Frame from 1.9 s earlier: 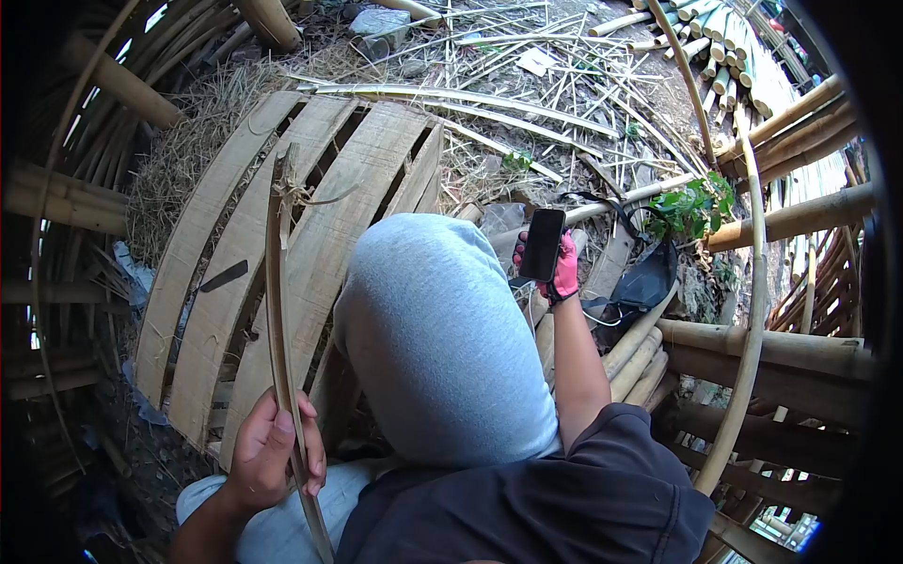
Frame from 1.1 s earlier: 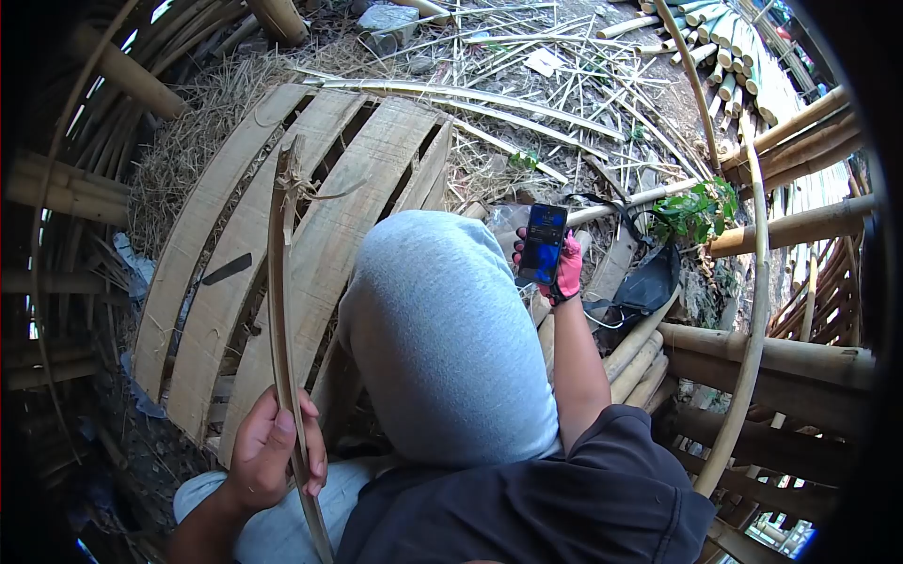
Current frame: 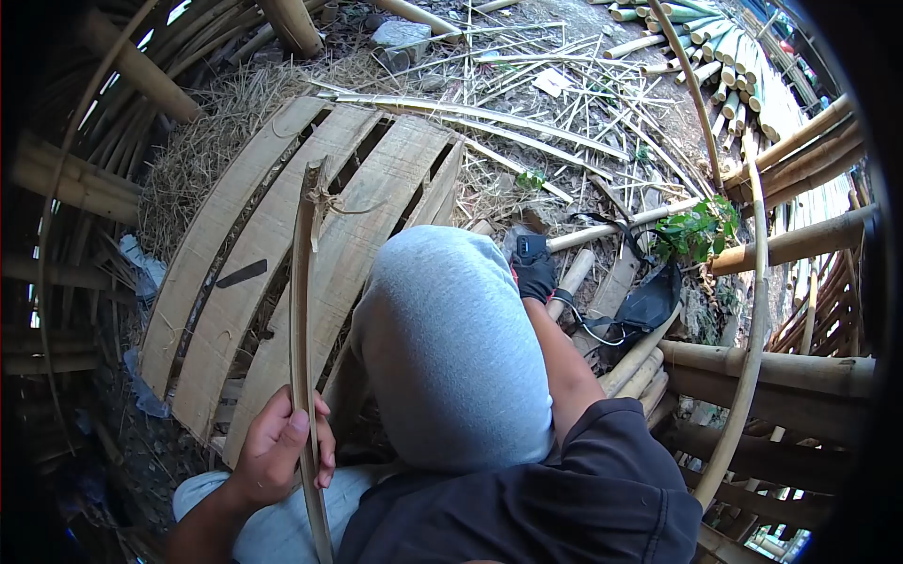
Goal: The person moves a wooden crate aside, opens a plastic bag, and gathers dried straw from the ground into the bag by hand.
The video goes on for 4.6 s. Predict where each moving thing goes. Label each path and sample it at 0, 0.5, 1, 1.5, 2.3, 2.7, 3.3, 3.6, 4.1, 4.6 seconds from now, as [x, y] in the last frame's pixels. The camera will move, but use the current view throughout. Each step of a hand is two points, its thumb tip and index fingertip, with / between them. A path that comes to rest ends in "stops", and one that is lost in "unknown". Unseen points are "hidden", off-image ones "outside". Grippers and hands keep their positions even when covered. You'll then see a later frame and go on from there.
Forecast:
black smartphone: [512, 250] [530, 264] stops
long split bamboo strip: [301, 360] [265, 351] [185, 327] [441, 5] hidden hidden hidden hidden hidden hidden
left hand: [299, 412]/[322, 413] [267, 394]/[299, 365] [233, 199]/[273, 201] [156, 315]/[141, 287] [178, 348]/[178, 313] [116, 318]/[146, 307] [149, 339]/[160, 325] [157, 338]/[166, 325] [166, 336]/[174, 325] [149, 351]/[149, 338]
right hand: [517, 255]/[546, 250] [528, 195]/[557, 181] [343, 127]/[292, 81] [511, 114]/[529, 140] [269, 149]/[290, 75] [155, 358]/[115, 298] [225, 361]/[227, 340] [199, 282]/[208, 262] [224, 287]/[232, 275] [217, 271]/[228, 260]

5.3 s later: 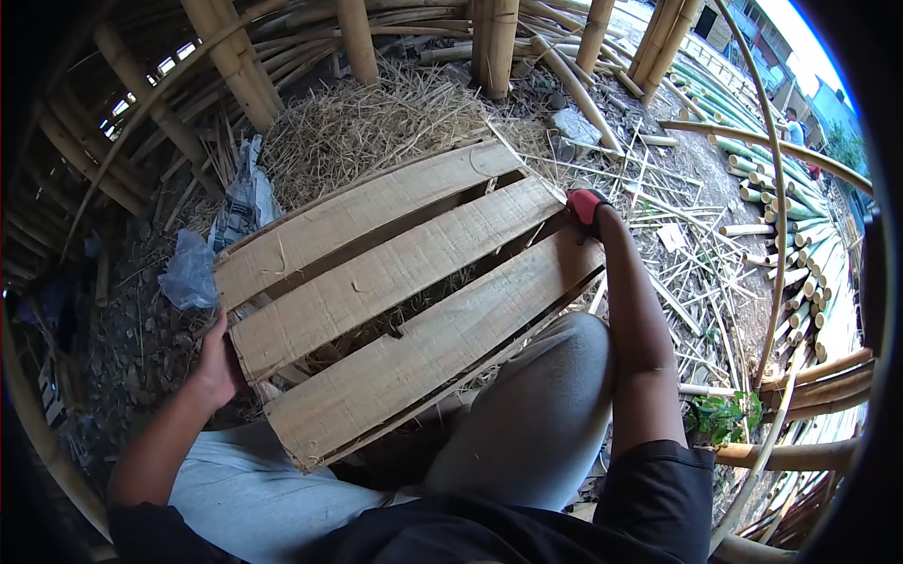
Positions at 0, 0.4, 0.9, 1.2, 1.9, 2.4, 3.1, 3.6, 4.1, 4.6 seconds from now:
small dark knife blade: hidden hidden hidden hidden hidden [626, 191] [496, 219] hidden hidden hidden
slatted wooden crate: [402, 282] [404, 281] [468, 191] [559, 179] [629, 240] stops
left hand: [222, 305]/[260, 311] [223, 308]/[273, 313] [278, 146]/[298, 162] [442, 85]/[444, 102] [566, 150]/[559, 164] [373, 352]/[388, 322] [245, 466]/[240, 431] [169, 260]/[164, 247] [227, 303]/[225, 282] [220, 268]/[213, 258]
right hand: [562, 209]/[569, 207] [564, 208]/[572, 219] [667, 157]/[653, 165] [729, 226]/[718, 210] [757, 270]/[755, 270] [631, 204]/[633, 188] [352, 297]/[324, 225] [337, 324]/[354, 278] [355, 305]/[379, 281] [340, 286]/[364, 263]

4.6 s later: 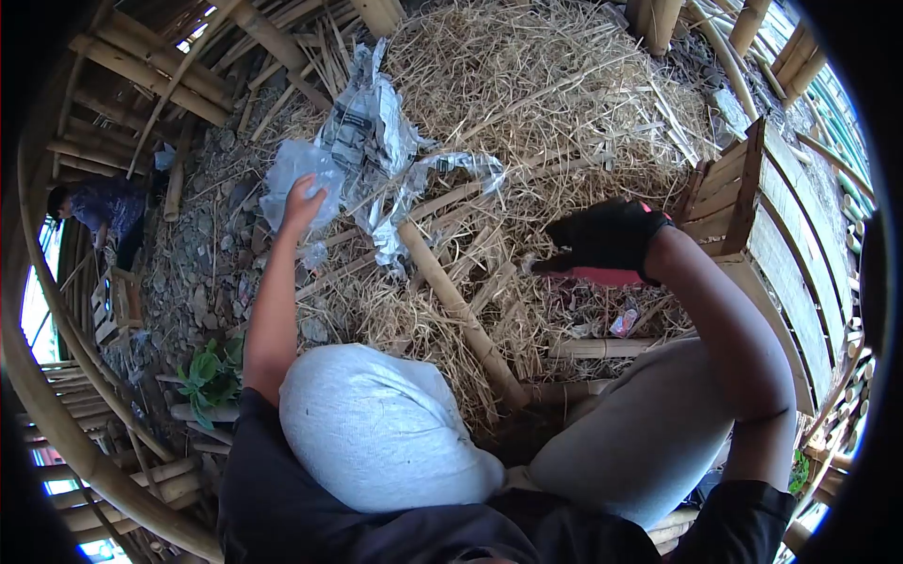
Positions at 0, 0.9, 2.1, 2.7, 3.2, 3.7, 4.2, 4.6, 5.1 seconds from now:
clear plastic bag: [301, 186] [572, 175] [544, 223] [540, 191] [514, 184] [318, 41] [383, 218] [378, 149] [255, 317]
left hand: [328, 190]/[318, 177] [487, 112]/[502, 107] [520, 127]/[509, 112] [511, 103]/[487, 106] [468, 105]/[454, 111] [164, 148]/[152, 122] [280, 197]/[280, 187] [218, 191]/[224, 207] [191, 229]/[194, 233]
right hand: [544, 266]/[565, 233] [714, 180]/[638, 147] [636, 201]/[640, 211] [599, 218]/[608, 206] [593, 198]/[598, 196] outside [475, 135]/[461, 120] [544, 129]/[553, 122] [386, 336]/[381, 299]

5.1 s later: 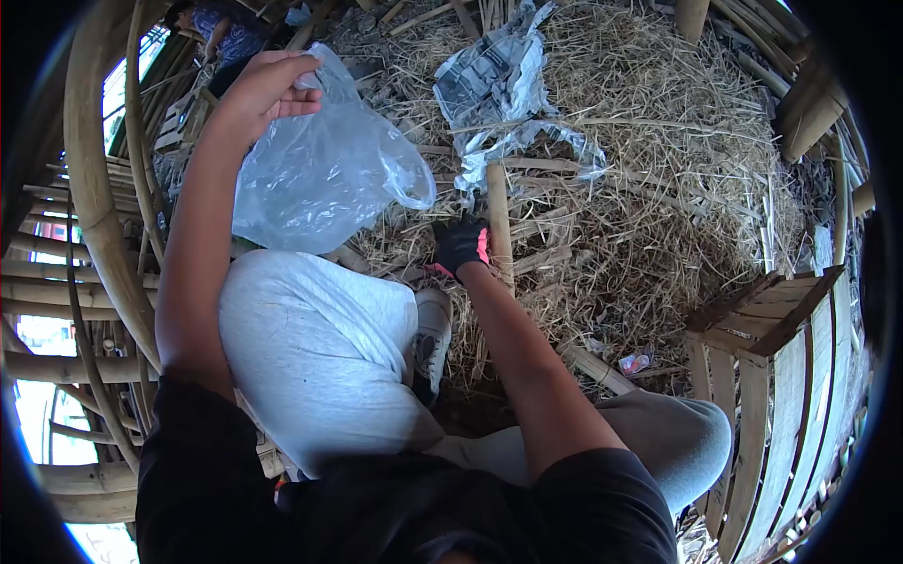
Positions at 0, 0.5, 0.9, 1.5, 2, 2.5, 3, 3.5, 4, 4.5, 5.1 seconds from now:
clear plastic bag: [325, 169] [379, 149] [288, 220] [385, 193] [441, 129] [470, 272] [524, 204] [519, 222] [539, 175] [476, 208] [481, 123]
left hand: [318, 58]/[317, 65] [275, 86]/[278, 93] [264, 121]/[266, 122] [245, 149]/[249, 150] [256, 133]/[263, 139] [398, 130]/[383, 128] [469, 90]/[470, 78] [503, 99]/[527, 89] [483, 142]/[491, 123] [437, 118]/[452, 104] [384, 168]/[399, 178]
right hand: [429, 249]/[442, 215] [482, 206]/[484, 195] [453, 353]/[457, 296] [501, 267]/[503, 264] [585, 210]/[593, 207] [562, 249]/[579, 250] [757, 146]/[753, 141] [686, 170]/[703, 185] [670, 140]/[676, 142] [600, 186]/[597, 185] [568, 168]/[566, 164]

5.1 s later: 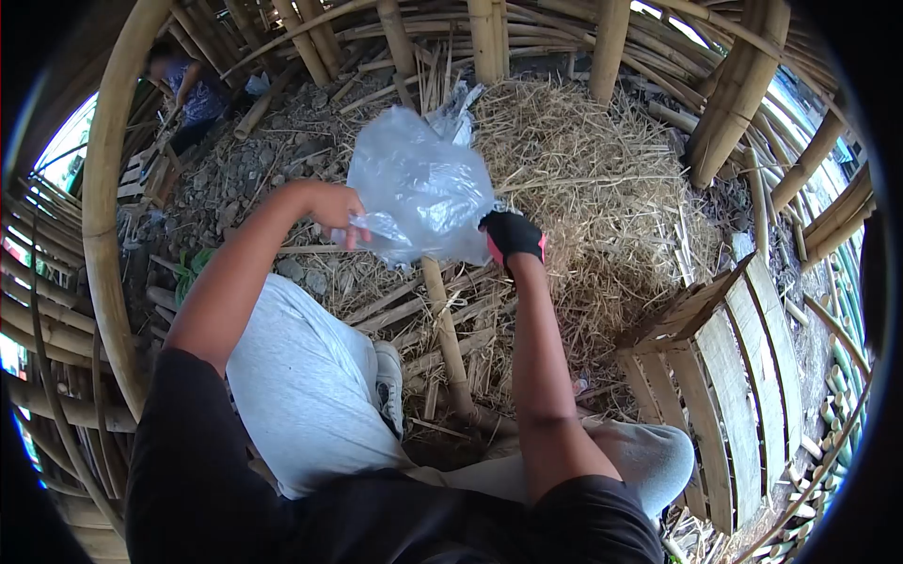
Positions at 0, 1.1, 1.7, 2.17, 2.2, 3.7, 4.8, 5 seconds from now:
clear plastic bag: [420, 190] [454, 225] [439, 226] [437, 219] [434, 219] [454, 251] [416, 250] [416, 245]
handful of dried straw: hidden [555, 260] [671, 202] [566, 174] [558, 173] [473, 256] [416, 266] [415, 261]
left hand: [347, 225]/[358, 234] [408, 167]/[419, 180] [414, 189]/[429, 156] [437, 191]/[451, 156] [439, 189]/[452, 155] [404, 150]/[411, 128] [404, 173]/[407, 163] [400, 169]/[401, 160]
right hand: [488, 222]/[487, 220] [536, 265]/[553, 269] [674, 213]/[670, 201] [558, 201]/[542, 192] [542, 203]/[528, 196] [448, 230]/[454, 209] [484, 207]/[469, 194] [543, 162]/[532, 152]

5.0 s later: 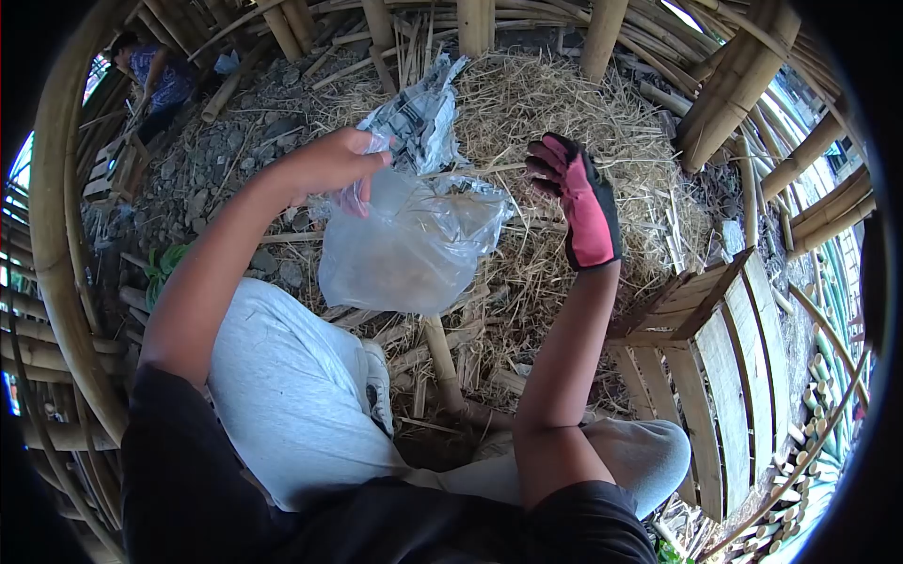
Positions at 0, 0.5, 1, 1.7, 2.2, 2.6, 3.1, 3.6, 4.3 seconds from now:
clear plastic bag: [406, 247] [398, 246] [399, 237] [413, 198] [440, 214] [440, 215] [446, 228] [494, 237] [526, 248]
handful of dried straw: [405, 265] [400, 259] [402, 255] [414, 213] [443, 213] [442, 214] [450, 226] [498, 234] [522, 249]
left hand: [387, 159]/[386, 146] [389, 167]/[392, 153] [374, 149]/[375, 135] [396, 146]/[398, 132] [414, 160]/[418, 144] [427, 165]/[431, 149] [437, 166]/[440, 148] [499, 190]/[504, 173] [494, 218]/[508, 201]
right hand: [561, 157]/[542, 141] [467, 201]/[478, 202] [597, 190]/[627, 201] [572, 248]/[577, 257] [550, 240]/[564, 243] [613, 214]/[609, 219] [596, 248]/[590, 254] [605, 240]/[633, 253] [582, 249]/[591, 256]

